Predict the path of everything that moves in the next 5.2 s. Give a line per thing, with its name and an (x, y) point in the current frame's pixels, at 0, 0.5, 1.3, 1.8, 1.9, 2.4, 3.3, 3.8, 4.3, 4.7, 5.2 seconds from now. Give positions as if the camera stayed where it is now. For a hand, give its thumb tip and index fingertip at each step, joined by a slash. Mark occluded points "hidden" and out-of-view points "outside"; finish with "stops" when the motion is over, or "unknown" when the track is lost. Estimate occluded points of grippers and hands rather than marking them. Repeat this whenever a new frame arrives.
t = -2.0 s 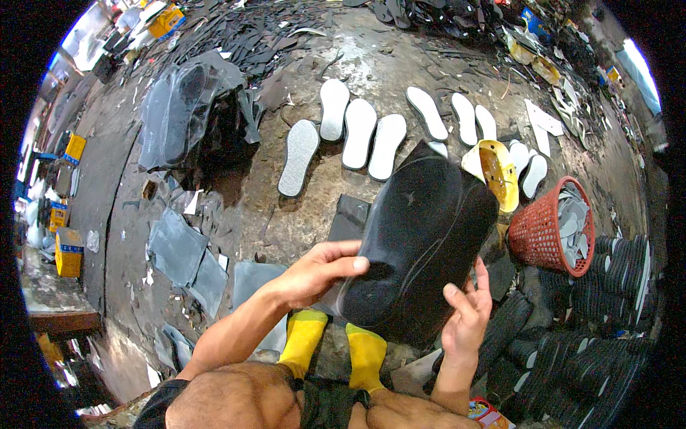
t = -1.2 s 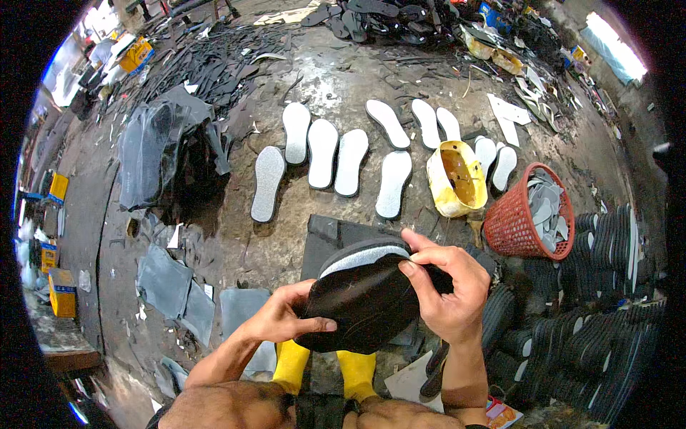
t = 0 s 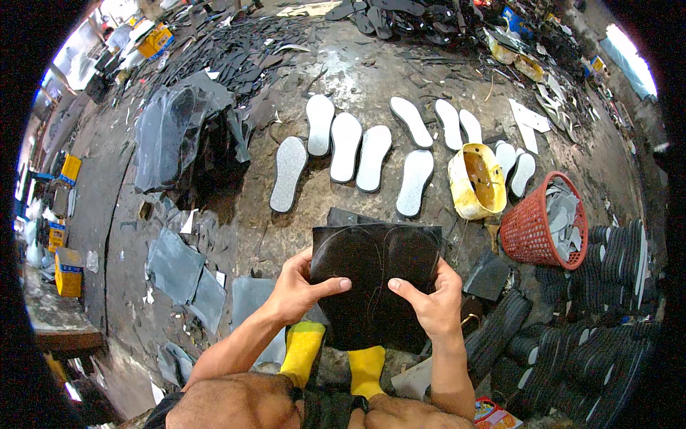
black rubber sheet with two soles attached: (376, 281) (356, 283) (362, 284) (360, 281) (360, 269) (356, 301) (230, 196) (242, 238) stops
gray rubber sheet with glossy black back: (255, 302) (255, 302) (255, 302) (255, 302) (255, 302) (255, 302) (255, 302) (255, 302) (262, 309) (369, 265) (387, 289)
left hand: (350, 285)/(348, 250) (339, 339)/(340, 341) (339, 315)/(347, 288) (316, 307)/(321, 280) (319, 294)/(305, 259) (342, 317)/(350, 279) (163, 185)/(177, 179) (266, 351)/(249, 341) (247, 333)/(267, 325) (265, 324)/(262, 318) (357, 335)/(370, 313)
right hand: (390, 285)/(403, 251) (361, 245)/(364, 220) (359, 315)/(376, 278) (355, 314)/(348, 295) (361, 302)/(356, 280) (365, 313)/(366, 275) (428, 257)/(430, 241) (312, 301)/(309, 293) (283, 334)/(261, 331) (413, 270)/(414, 272) (394, 305)/(405, 285)

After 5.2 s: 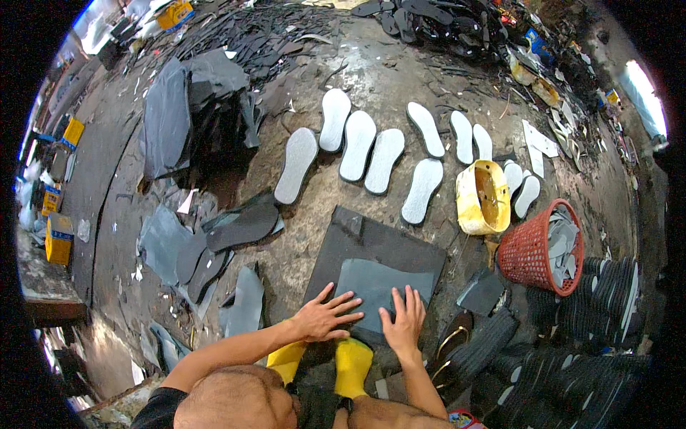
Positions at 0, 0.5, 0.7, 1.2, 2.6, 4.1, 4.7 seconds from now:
gray rubber sheet with glossy black back: (384, 294) (378, 285) (367, 271) (367, 271) (367, 271) (358, 262) (370, 264)
white and black shoe sole: (357, 145) (357, 145) (357, 145) (367, 142) (390, 305) (509, 295) (497, 286)
white and black shoe sole: hidden hidden hidden (353, 154) (307, 211) stops
left hand: (347, 336)/(362, 315) (336, 300)/(341, 285) (327, 273)/(329, 258) (348, 157)/(361, 166) (352, 296)/(359, 277) (402, 268)/(425, 270) (377, 317)/(388, 291)
right hand: (388, 310)/(401, 292) (370, 189)/(380, 170) (332, 185)/(350, 152) (362, 163)/(372, 149) (479, 290)/(480, 274) (528, 336)/(532, 332) (523, 323)/(524, 319)

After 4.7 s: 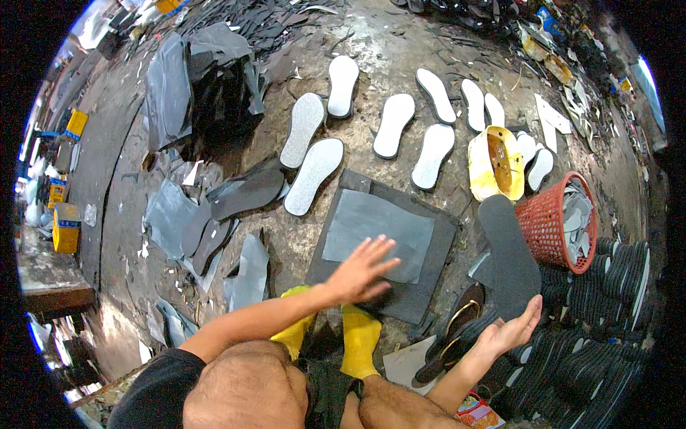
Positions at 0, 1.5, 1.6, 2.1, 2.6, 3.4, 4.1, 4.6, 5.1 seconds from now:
gray rubber sheet with glossy black back: (378, 236) (378, 236) (378, 236) (378, 236) (378, 236) (420, 235) (395, 274) (405, 279) (400, 287)
white and black shoe sole: (510, 257) (376, 257) (376, 257) (373, 256) (376, 259) (390, 245) (412, 223) (401, 248) (400, 278)
left hand: (386, 287)/(398, 259) (328, 247)/(325, 241) (330, 247)/(326, 241) (329, 243)/(324, 237) (362, 269)/(373, 257) (361, 249)/(378, 233) (375, 295)/(387, 258) (368, 307)/(390, 269) (390, 299)/(398, 270)
right hand: (536, 299)/(537, 295) (409, 261)/(419, 251) (409, 261)/(419, 251) (410, 261)/(421, 248) (423, 262)/(442, 245) (431, 262)/(442, 253) (440, 250)/(457, 236) (454, 255)/(464, 250) (410, 293)/(432, 258)

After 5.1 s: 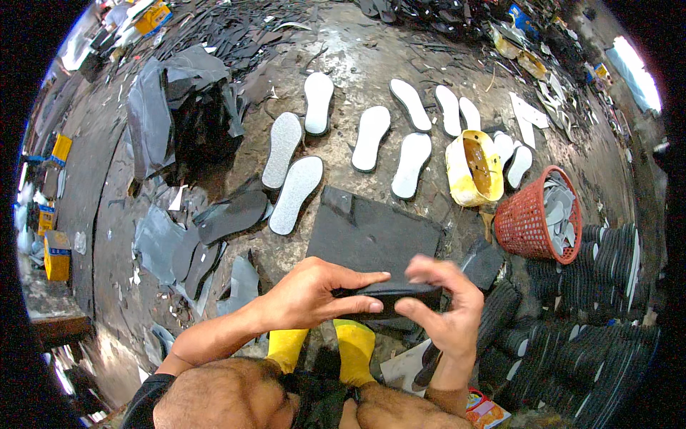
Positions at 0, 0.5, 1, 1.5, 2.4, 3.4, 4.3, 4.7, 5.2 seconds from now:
gray rubber sheet with glossy black back: (386, 297) (369, 280) (386, 269) (381, 268) (354, 238) (367, 274) stops
white and black shoe sole: (386, 289) hidden hidden hidden (348, 260) (362, 298) hidden hidden (369, 258)
left hand: (378, 309)/(383, 280) (339, 251)/(348, 256) (328, 287)/(339, 264) (336, 264)/(330, 242) (383, 307)/(393, 284) (323, 300)/(350, 288) (369, 273)/(386, 255) (357, 271)/(367, 246) (280, 189)/(265, 158)
right hand: (396, 302)/(415, 266) (419, 256)/(425, 221) (335, 271)/(347, 245) (439, 294)/(446, 288) (407, 280)/(421, 257) (506, 138)/(510, 136) (313, 143)/(309, 126) (307, 182)/(306, 163) (341, 129)/(346, 119)

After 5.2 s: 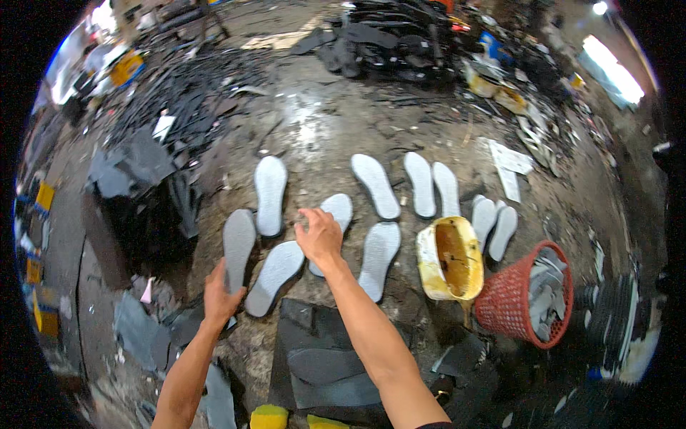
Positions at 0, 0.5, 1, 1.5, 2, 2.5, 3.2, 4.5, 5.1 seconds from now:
gray rubber sheet with glossy black back: (334, 378) (334, 378) (334, 378) (334, 378) (334, 378) (334, 378) (334, 378) (343, 374) (337, 395)
white and black shoe sole with sticker: (483, 220) (483, 220) (482, 216) (495, 224) (352, 361) (342, 403) (340, 395) hidden hidden
left hand: (242, 290)/(223, 258) (234, 361)/(227, 339) (262, 387)/(255, 363) (275, 391)/(271, 372) (296, 365)/(296, 344) (289, 376)/(291, 362) (300, 386)/(295, 378) (324, 403)/(327, 363) (310, 421)/(309, 383)
right hand: (298, 226)/(303, 213) (469, 235)/(492, 230) (466, 231)/(484, 235) (502, 202)/(498, 211) (370, 359)/(371, 323) (424, 353)/(428, 332) (389, 377)/(397, 362) (369, 410)/(362, 364) (368, 414)/(390, 378)

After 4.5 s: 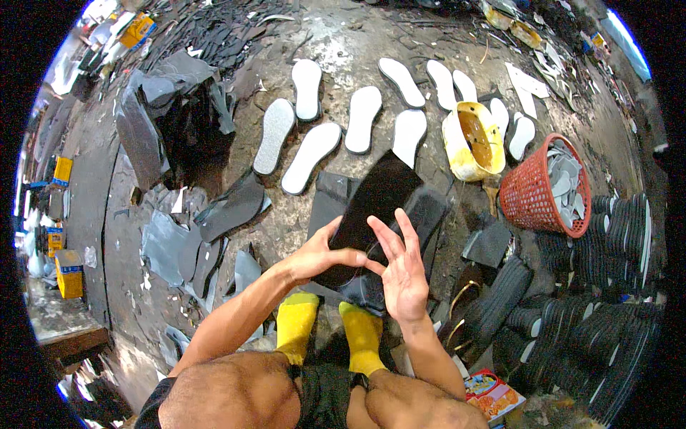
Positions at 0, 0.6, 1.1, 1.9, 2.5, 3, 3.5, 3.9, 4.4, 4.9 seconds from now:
gray rubber sheet with glossy black back: (381, 227) (379, 203) (369, 208) (387, 193) (349, 229) (337, 225) (380, 208) (318, 249) stops
white and black shoe sole: hidden hidden hidden hidden hidden hidden (379, 209) (340, 229) stops
white and black shoe sole with sticker: hidden hidden hidden hidden (337, 212) (344, 209) (225, 141) (286, 187) (319, 210) (369, 255)
left hand: (361, 262)/(363, 225) (349, 265)/(349, 224) (325, 237)/(348, 233) (342, 252)/(334, 224) (355, 264)/(341, 222) (364, 266)/(350, 230) (198, 182)/(191, 168) (255, 220)/(246, 203) (272, 232)/(274, 216) (324, 265)/(317, 254)
right hand: (411, 248)/(400, 211) (410, 253)/(430, 215) (413, 255)/(431, 217) (415, 254)/(454, 225) (354, 262)/(354, 250) (363, 242)/(364, 242) (461, 260)/(448, 242) (347, 283)/(347, 275) (361, 249)/(391, 196) (409, 244)/(417, 223)

